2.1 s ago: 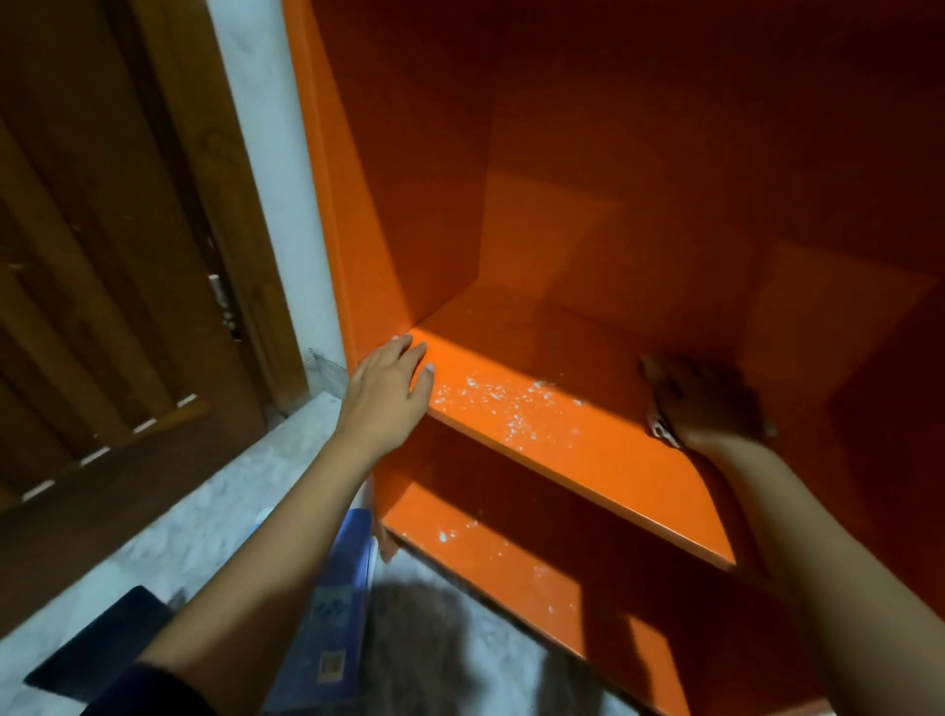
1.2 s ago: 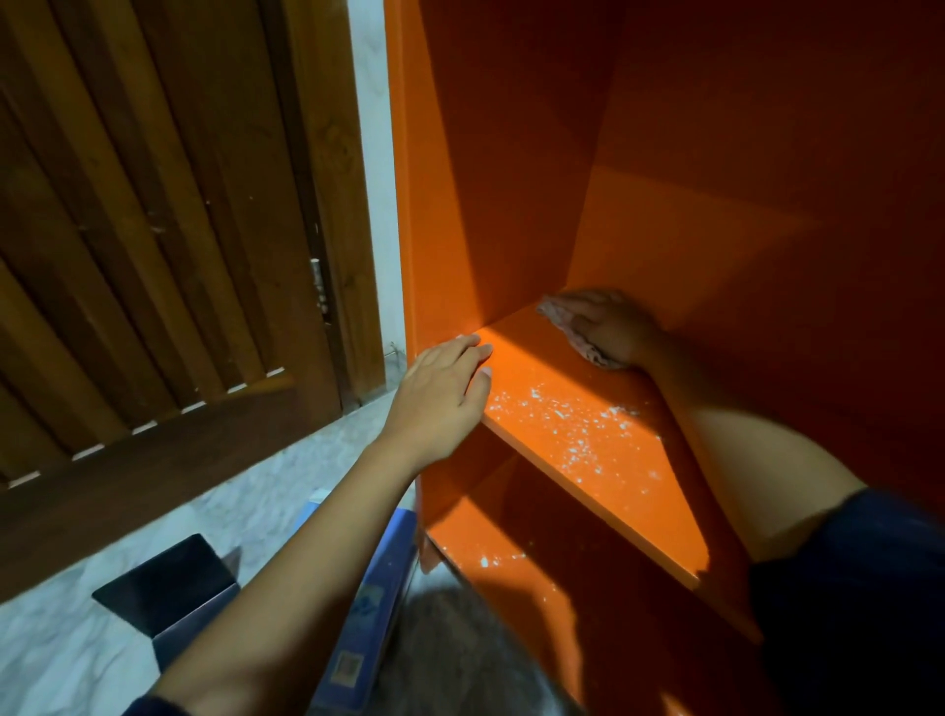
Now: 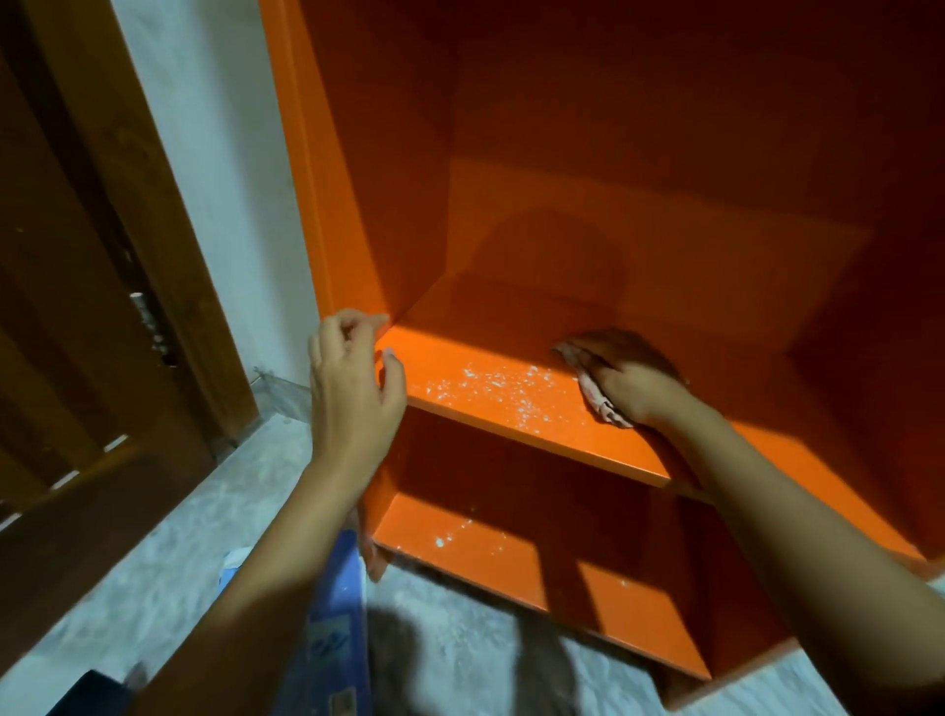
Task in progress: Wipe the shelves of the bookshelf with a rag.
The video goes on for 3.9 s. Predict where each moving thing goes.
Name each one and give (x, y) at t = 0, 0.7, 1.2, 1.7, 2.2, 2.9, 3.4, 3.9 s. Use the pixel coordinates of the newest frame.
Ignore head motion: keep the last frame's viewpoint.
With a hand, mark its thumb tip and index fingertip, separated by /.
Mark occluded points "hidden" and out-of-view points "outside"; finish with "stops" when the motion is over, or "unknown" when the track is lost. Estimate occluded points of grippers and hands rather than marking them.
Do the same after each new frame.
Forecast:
pink and white checked rag: (598, 390) (506, 380) (437, 373) (413, 409) (492, 461) (671, 468) (475, 389) (393, 408)
left hand: (382, 349)/(378, 317) (341, 276)/(293, 200) (342, 276)/(291, 201) (345, 279)/(292, 205) stops
right hand: (567, 348)/(550, 345) (489, 342)/(482, 325) (404, 339)/(398, 322) (380, 372)/(359, 360) (459, 418)/(435, 416) (681, 414)/(657, 394) (473, 342)/(458, 334) (370, 365)/(356, 355)

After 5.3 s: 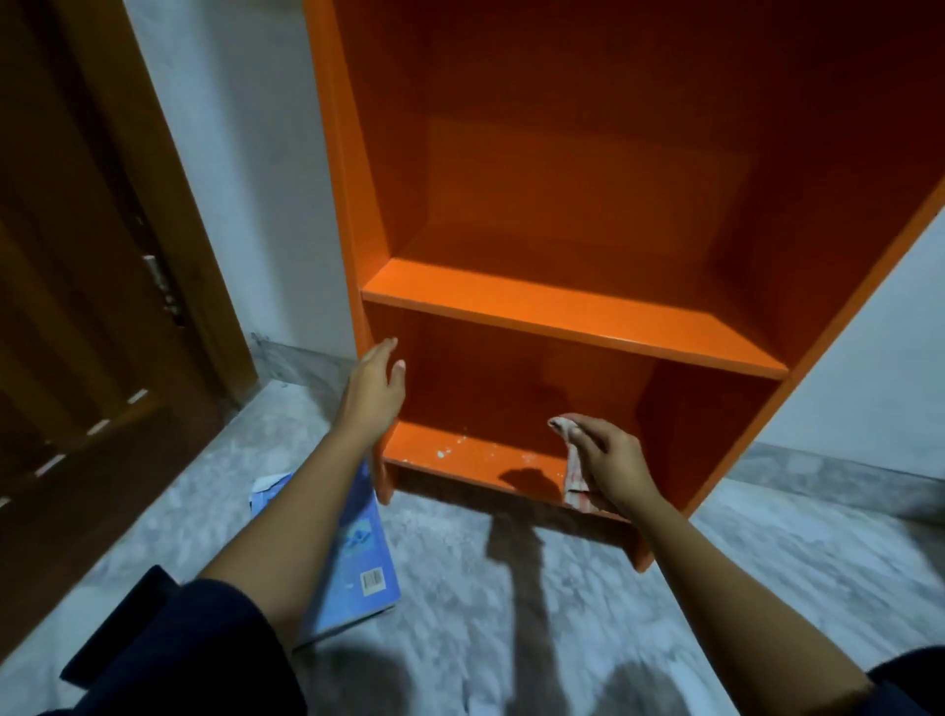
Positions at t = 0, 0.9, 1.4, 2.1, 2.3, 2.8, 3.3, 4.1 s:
pink and white checked rag: (577, 465) (599, 485) (553, 438) (490, 429) (478, 440) (446, 445) (421, 455) (526, 495)
left hand: (398, 361)/(392, 338) (428, 449)/(414, 436) (425, 451)/(416, 443) (423, 454)/(416, 441) (423, 453)/(415, 442) (390, 426)/(370, 401) (378, 413)/(366, 380) (376, 413)/(355, 378)
right hand: (570, 428)/(558, 419) (603, 458)/(612, 457) (544, 407)/(546, 404) (480, 408)/(467, 403) (464, 415)/(451, 408) (435, 422)/(426, 418) (404, 434)/(395, 430) (523, 466)/(507, 466)

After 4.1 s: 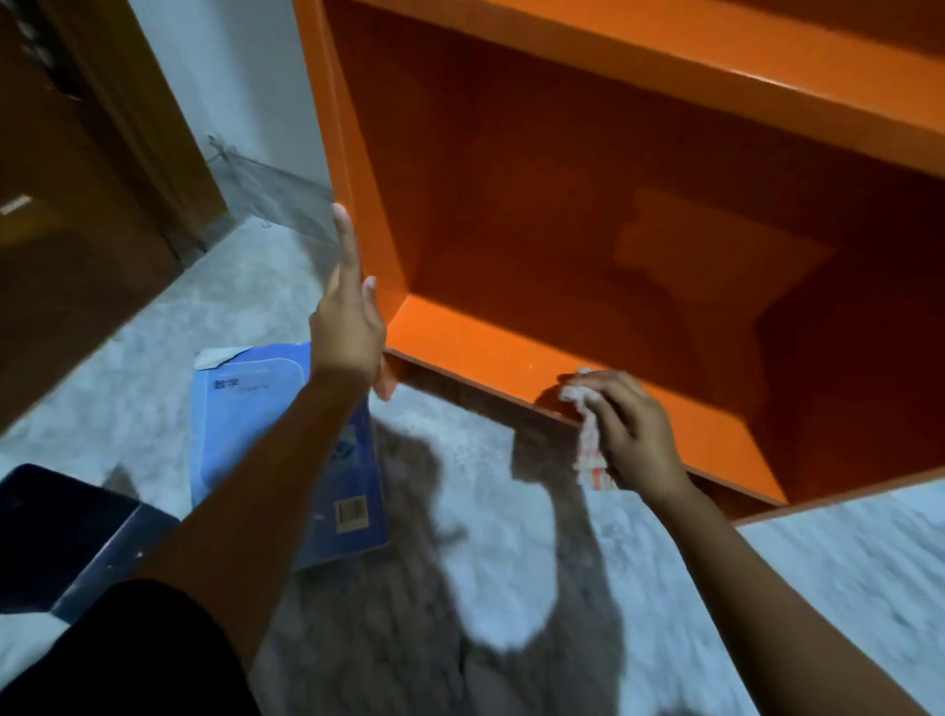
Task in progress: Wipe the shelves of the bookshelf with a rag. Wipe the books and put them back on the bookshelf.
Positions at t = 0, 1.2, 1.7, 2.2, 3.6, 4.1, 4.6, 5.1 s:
pink and white checked rag: (591, 435) (610, 402) (552, 388) (500, 409) (382, 583) (358, 610) (461, 632) (390, 127)
blue math textbook: (281, 450) (281, 450) (281, 450) (281, 450) (288, 487) (225, 500) outside hidden
left hand: (367, 276)/(330, 210) (365, 275)/(322, 214) (367, 274)/(326, 213) (369, 273)/(325, 208) (227, 534)/(214, 492) (163, 561)/(135, 528) unknown
right hand: (593, 390)/(567, 387) (622, 356)/(618, 354) (548, 351)/(536, 339) (482, 376)/(467, 365) (355, 522)/(365, 458) (326, 535)/(310, 451) (355, 428)/(345, 52) unknown

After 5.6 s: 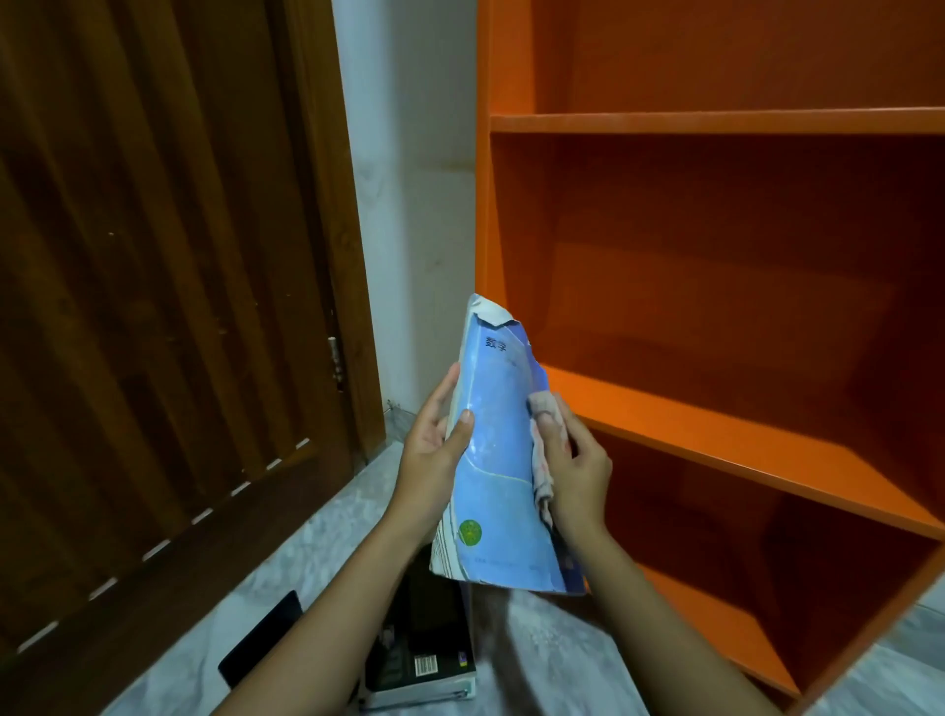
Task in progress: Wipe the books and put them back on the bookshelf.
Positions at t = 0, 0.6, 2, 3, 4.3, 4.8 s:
pink and white checked rag: (543, 450) (496, 378) (542, 492) (482, 504) (504, 422) (490, 482)
blue math textbook: (499, 450) (495, 438) (450, 409) (427, 465) (433, 519) (421, 487)
left hand: (479, 408)/(466, 364) (459, 380)/(451, 331) (399, 373)/(383, 325) (429, 378)/(356, 337) (403, 398)/(398, 351) (366, 384)/(363, 347)
right hand: (541, 418)/(551, 395) (489, 351)/(486, 311) (552, 457)/(556, 431) (494, 522)/(459, 445) (502, 377)/(498, 364) (482, 442)/(476, 406)

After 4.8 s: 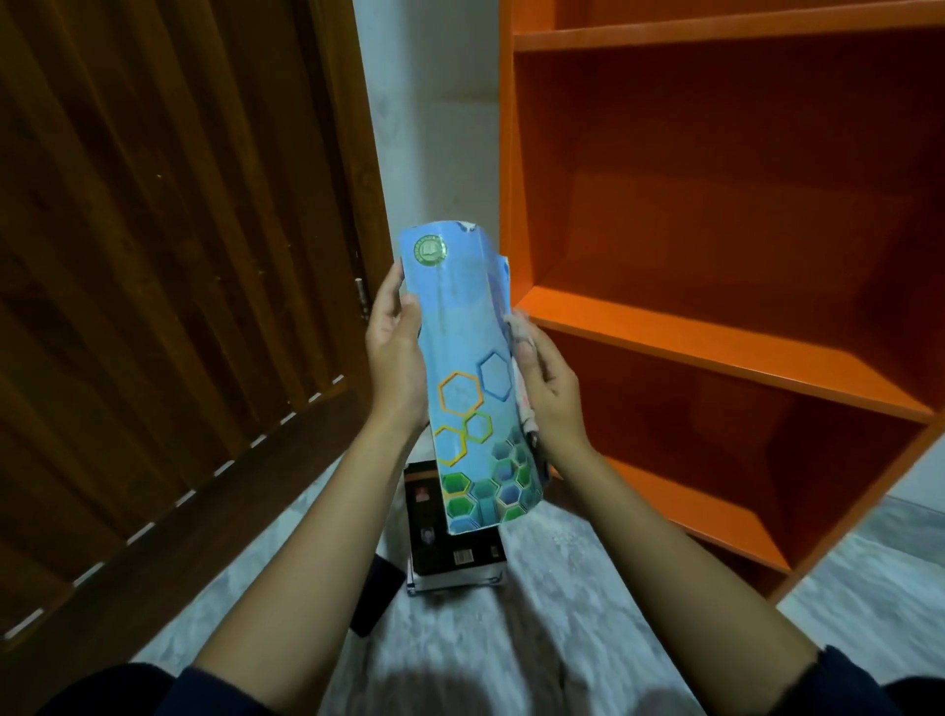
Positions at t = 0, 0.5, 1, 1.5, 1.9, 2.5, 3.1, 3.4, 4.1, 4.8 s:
pink and white checked rag: (521, 381) (483, 423) (558, 390) (617, 299) (586, 270) (557, 257) (555, 281) (558, 285) (501, 539) (515, 558)
blue math textbook: (467, 376) (450, 329) (494, 328) (565, 232) (550, 212) (538, 205) (549, 193) (548, 191) (544, 213) (544, 213)
black Cyber Law book: (443, 534) (443, 534) (443, 534) (443, 534) (443, 534) (443, 534) (443, 534) (443, 534) (450, 499) (463, 509)
left hand: (413, 294)/(407, 263) (387, 277)/(379, 250) (435, 246)/(430, 212) (490, 180)/(476, 131) (503, 184)/(481, 144) (519, 183)/(498, 147) (527, 177)/(505, 133) (524, 180)/(502, 134) (430, 523)/(421, 517) (457, 550)/(437, 528)
right hand: (514, 347)/(508, 317) (472, 444)/(446, 412) (559, 330)/(560, 303) (604, 243)/(628, 194) (583, 217)/(604, 176) (550, 226)/(559, 196) (548, 234)/(562, 206) (552, 235)/(564, 205) (492, 491)/(491, 474) (495, 529)/(499, 490)

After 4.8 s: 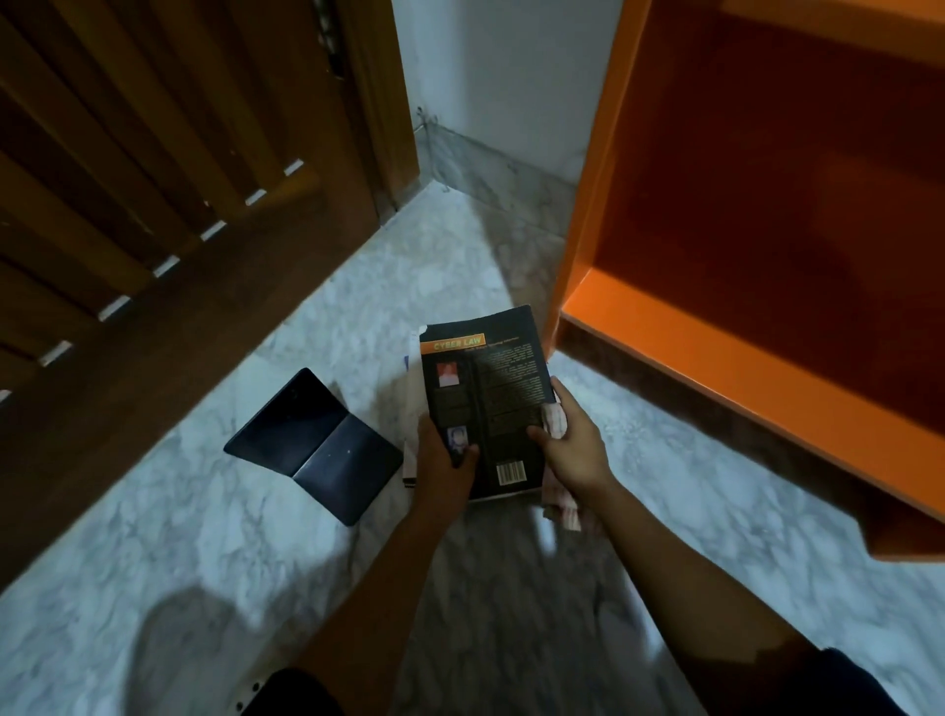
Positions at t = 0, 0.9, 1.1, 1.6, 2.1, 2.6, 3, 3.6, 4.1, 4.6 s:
pink and white checked rag: (558, 472) (675, 436) (707, 411) (594, 383) (569, 390) (649, 199) (574, 75) (685, 390) (771, 451) (620, 522)
black Cyber Law book: (486, 402) (536, 334) (565, 333) hidden hidden hidden hidden hidden hidden hidden
left hand: (473, 446)/(447, 412) (465, 321)/(430, 270) (467, 289)/(413, 215) (489, 349)/(392, 145) (345, 360)/(151, 1) unknown
right hand: (531, 428)/(543, 371) (621, 348)/(642, 262) (668, 299)/(721, 181) (515, 231)/(619, 98) (524, 386)/(495, 183) (705, 50)/(621, 31) (503, 167)/outside (638, 464)/(640, 294) (766, 355)/(785, 220) (622, 509)/(639, 261)

